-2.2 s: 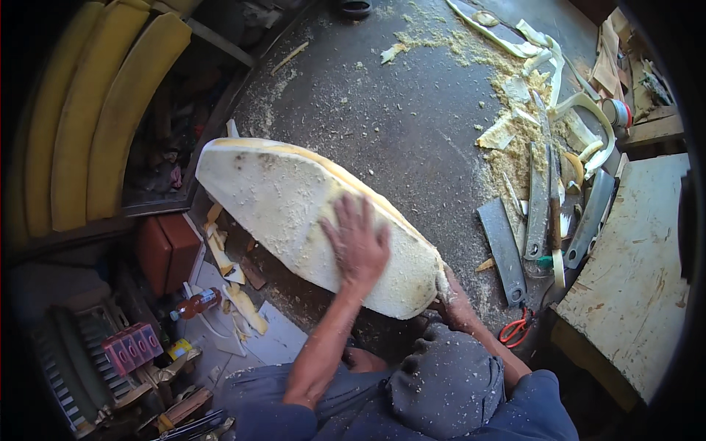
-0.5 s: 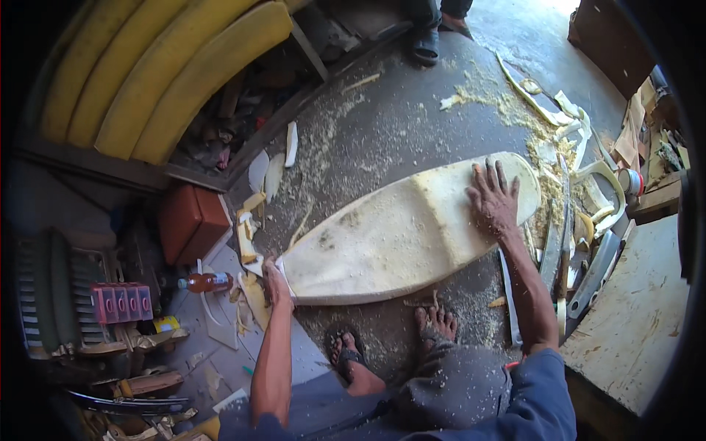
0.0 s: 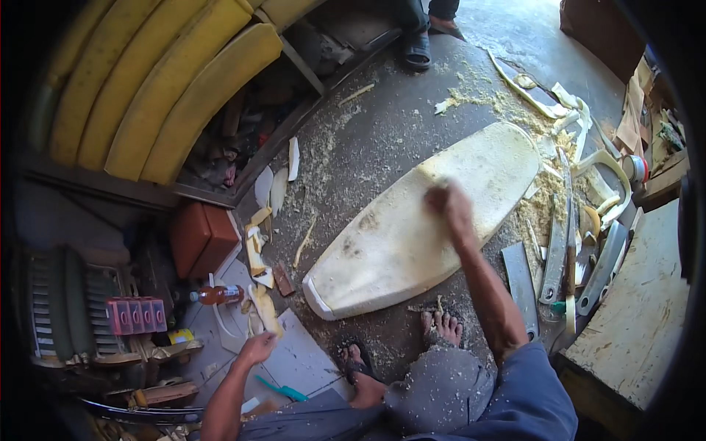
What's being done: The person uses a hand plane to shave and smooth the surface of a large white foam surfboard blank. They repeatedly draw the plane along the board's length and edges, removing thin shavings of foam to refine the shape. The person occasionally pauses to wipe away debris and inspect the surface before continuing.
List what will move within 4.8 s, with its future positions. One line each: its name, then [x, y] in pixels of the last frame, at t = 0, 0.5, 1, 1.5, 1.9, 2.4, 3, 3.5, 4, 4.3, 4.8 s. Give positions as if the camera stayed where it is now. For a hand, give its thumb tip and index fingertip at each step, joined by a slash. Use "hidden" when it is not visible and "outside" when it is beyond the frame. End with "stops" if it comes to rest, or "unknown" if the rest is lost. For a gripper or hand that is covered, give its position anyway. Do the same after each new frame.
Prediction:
large white foam seat blank: [419, 226] [435, 208] [448, 202] [432, 216] [412, 200] [371, 173] [362, 187] [354, 198] [350, 198] [355, 201] [356, 201]
wide flat metal rasp blade: [521, 290] [521, 290] [521, 290] [521, 290] [521, 290] [514, 280] [537, 281] [486, 271] [425, 225] [390, 136] [393, 138]
left hand: [276, 341]/[273, 336] [253, 370]/[250, 355] [191, 129]/[147, 89] [390, 245]/[385, 220] [355, 278]/[345, 272] [332, 209]/[321, 194] [326, 232]/[308, 213] [339, 247]/[316, 230] [330, 220]/[309, 207] [336, 219]/[315, 202] [341, 217]/[319, 200]
right hand: [442, 182]/[434, 184] [363, 243]/[352, 225] unknown

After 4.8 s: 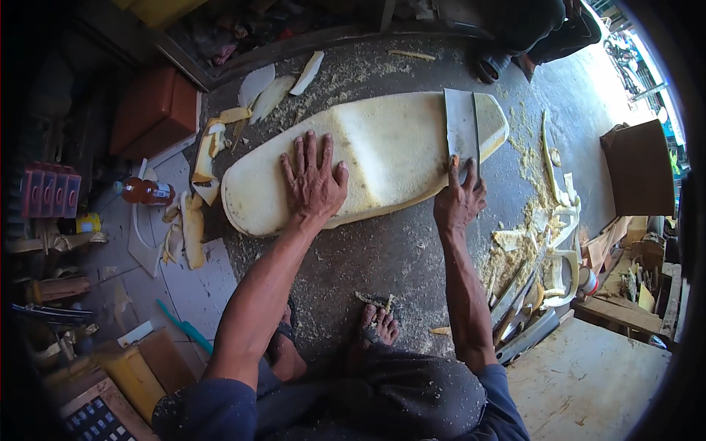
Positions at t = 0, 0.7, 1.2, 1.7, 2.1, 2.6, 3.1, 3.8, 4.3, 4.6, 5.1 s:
large white foam seat blank: [366, 160] [360, 159] [361, 159] [359, 160] [358, 159] [359, 159] [357, 160] [357, 192] [359, 203] [358, 201] [361, 194]
wide flat metal rasp blade: [462, 135] [442, 142] [439, 149] [391, 199] [392, 183] [456, 129] [437, 133] [413, 128] [367, 107] [362, 112] [356, 126]
left hand: [339, 167]/[327, 135] [338, 165]/[323, 134] [341, 167]/[327, 135] [339, 168]/[325, 136] [337, 167]/[323, 136] [338, 167]/[323, 135] [339, 164]/[325, 132] [339, 222]/[325, 190] [343, 235]/[333, 210] [342, 229]/[331, 204] [335, 227]/[325, 204]
right hand: [451, 196]/[450, 165] [445, 202]/[439, 173] [431, 223]/[425, 197] [390, 262]/[385, 234] [392, 244]/[387, 217] [453, 184]/[451, 155] [443, 194]/[440, 163] [420, 190]/[432, 159] [403, 152]/[401, 131] [400, 158]/[395, 141] [381, 163]/[373, 150]

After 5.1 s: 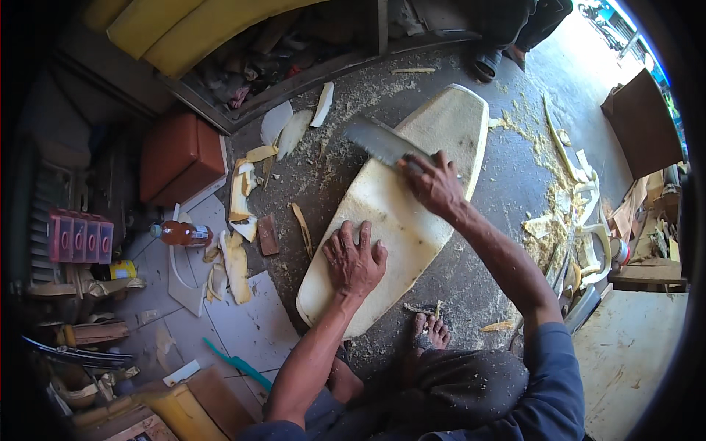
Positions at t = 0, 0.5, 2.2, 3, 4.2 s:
large white foam seat blank: [397, 209] [396, 209] [399, 209] [406, 231] [410, 224]
wide flat metal rasp blade: [386, 146] [387, 143] [489, 241] [470, 189] [469, 202]
left hand: [378, 244]/[366, 223] [375, 244]/[363, 223] [361, 185]/[342, 166] [436, 235]/[430, 200] [427, 232]/[422, 195]
right hand: [410, 178]/[400, 167] [401, 179]/[394, 169] [474, 283]/[479, 269] [464, 237]/[464, 225] [456, 248]/[455, 235]

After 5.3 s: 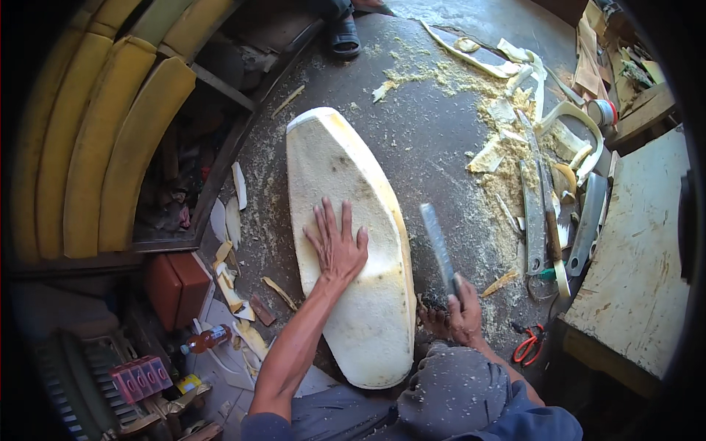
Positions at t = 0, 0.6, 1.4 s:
large white foam seat blank: [353, 245] [352, 250] [350, 263]
wide flat metal rasp blade: [439, 249] [462, 204] [430, 209]
left hand: [364, 228]/[343, 199] [329, 322]/[324, 305] [337, 344]/[334, 333]
right hand: [452, 293]/[454, 275] [454, 220]/[468, 204] [279, 222]/[267, 205]

